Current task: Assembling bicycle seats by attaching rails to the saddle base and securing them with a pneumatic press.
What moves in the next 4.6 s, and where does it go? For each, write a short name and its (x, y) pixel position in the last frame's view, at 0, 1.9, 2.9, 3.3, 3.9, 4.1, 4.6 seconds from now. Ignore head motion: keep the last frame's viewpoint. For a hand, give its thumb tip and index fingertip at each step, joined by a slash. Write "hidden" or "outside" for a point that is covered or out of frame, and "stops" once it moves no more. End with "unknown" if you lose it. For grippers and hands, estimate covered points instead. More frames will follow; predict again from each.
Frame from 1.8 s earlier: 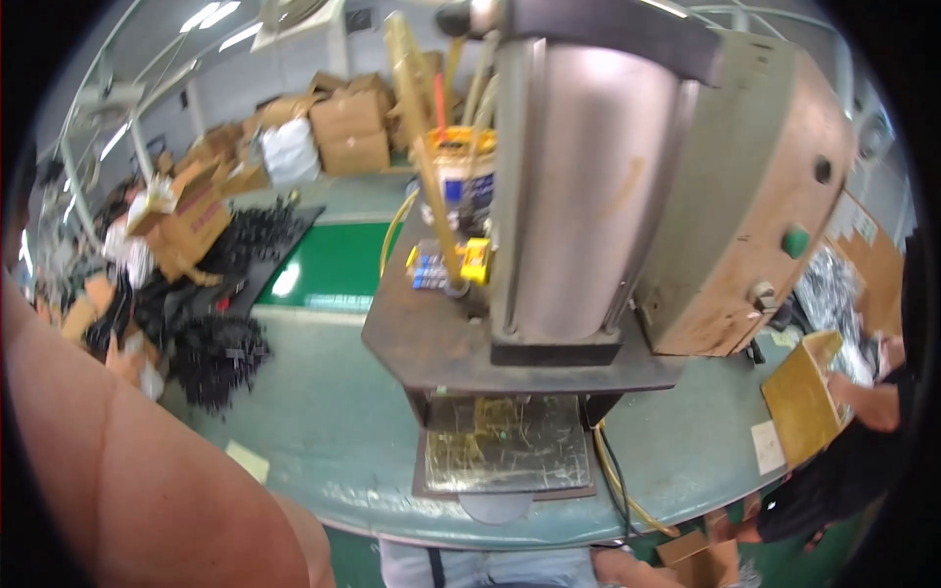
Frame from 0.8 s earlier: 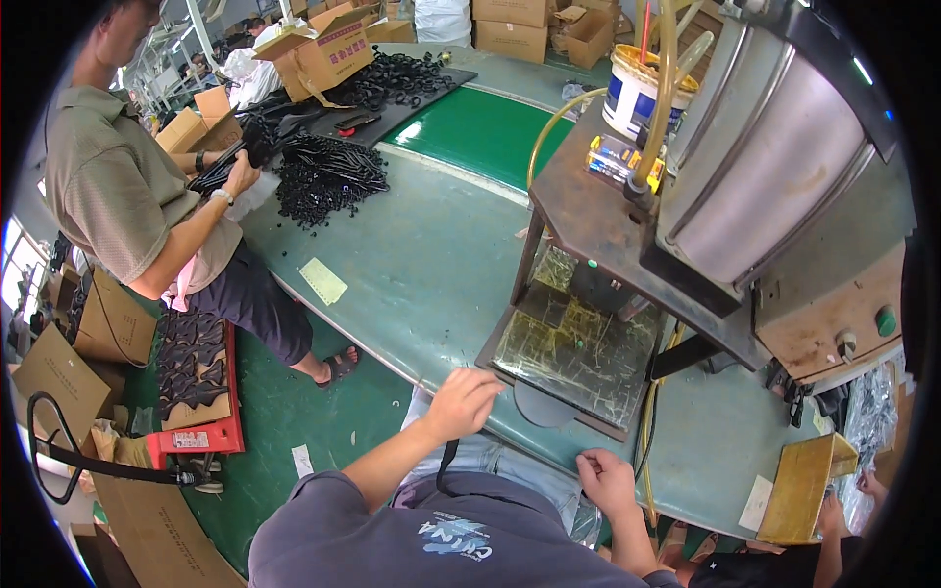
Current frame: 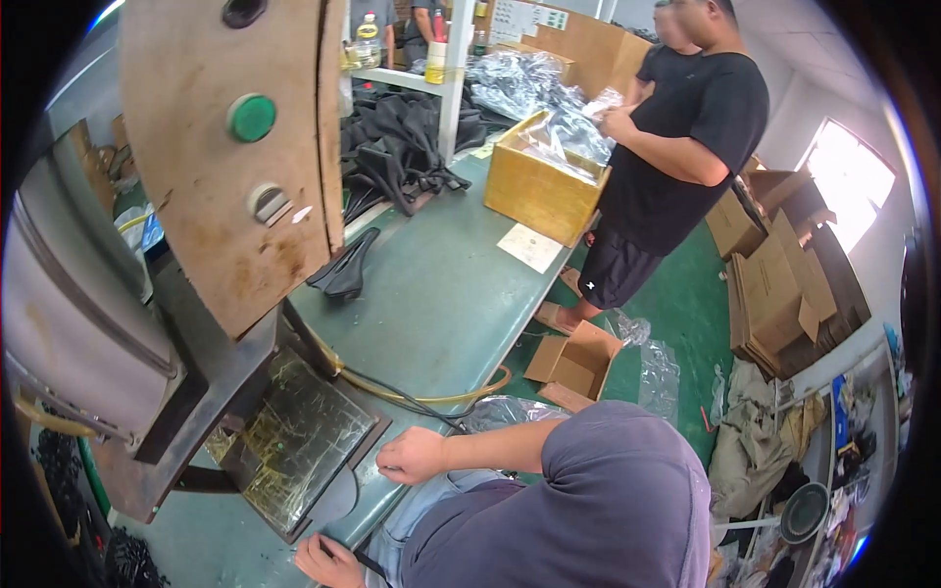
left hand: (318, 541)/(313, 537) (320, 539)/(315, 534) (316, 540)/(312, 536) (317, 539)/(312, 534) (410, 512)/(403, 501) (402, 484)/(395, 472) (391, 470)/(385, 462)

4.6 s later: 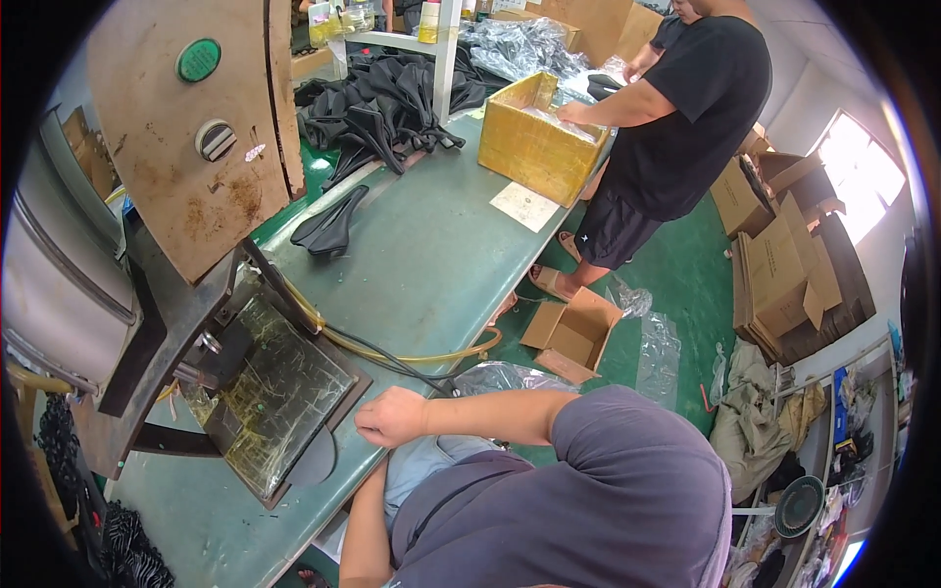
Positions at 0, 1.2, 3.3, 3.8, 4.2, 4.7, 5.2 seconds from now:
left hand: (377, 434)/(372, 426) (369, 455)/(363, 447) (358, 483)/(347, 477) unknown

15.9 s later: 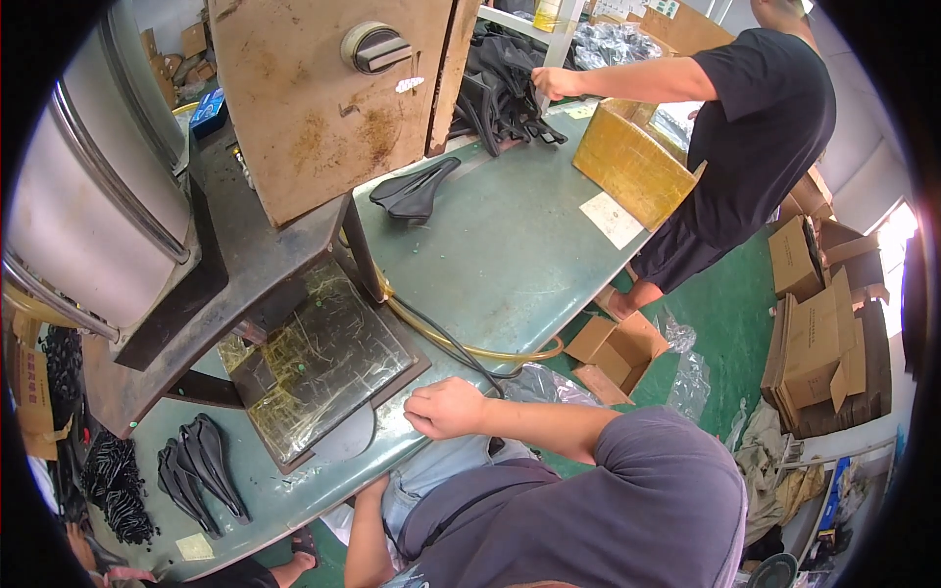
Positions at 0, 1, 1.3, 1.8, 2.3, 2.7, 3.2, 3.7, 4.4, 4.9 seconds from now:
black bicycle saddle: hidden hidden hidden hidden (170, 458) (170, 458) (170, 458) (169, 451) (239, 477) (355, 461)

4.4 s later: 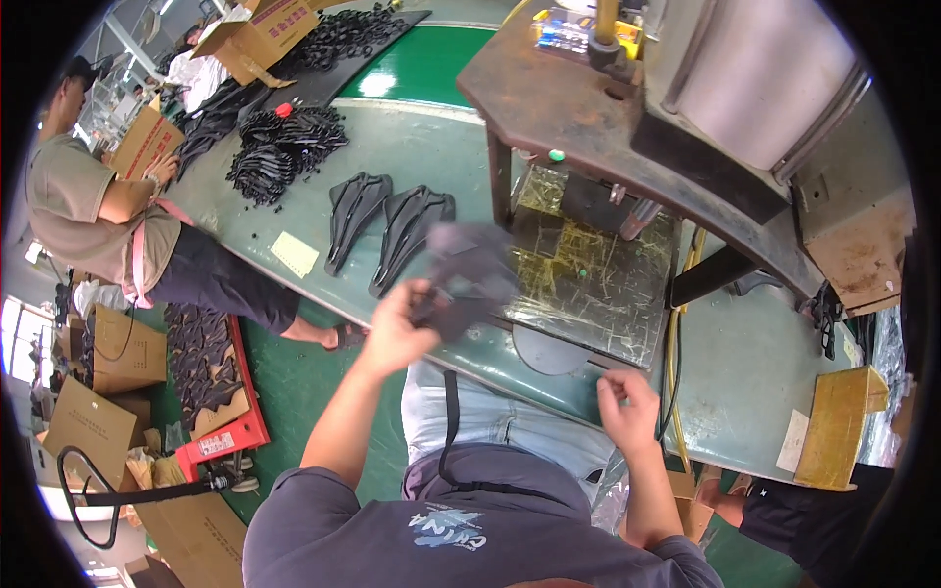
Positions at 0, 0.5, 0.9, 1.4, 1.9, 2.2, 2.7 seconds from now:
black bicycle saddle: (463, 279) (569, 387) (609, 297) (614, 236) (610, 245) (599, 307) (788, 313)
left hand: (438, 322)/(435, 290) (532, 347)/(553, 339) (582, 281)/(573, 275) (588, 243)/(579, 243) (585, 246)/(574, 231) (568, 272)/(566, 274) (462, 275)/(464, 274)
right hand: (601, 384)/(607, 376) (574, 392)/(572, 350) (606, 301)/(622, 266) (604, 259)/(627, 228) (600, 251)/(641, 231) (642, 316)/(660, 275) (758, 327)/(768, 332)

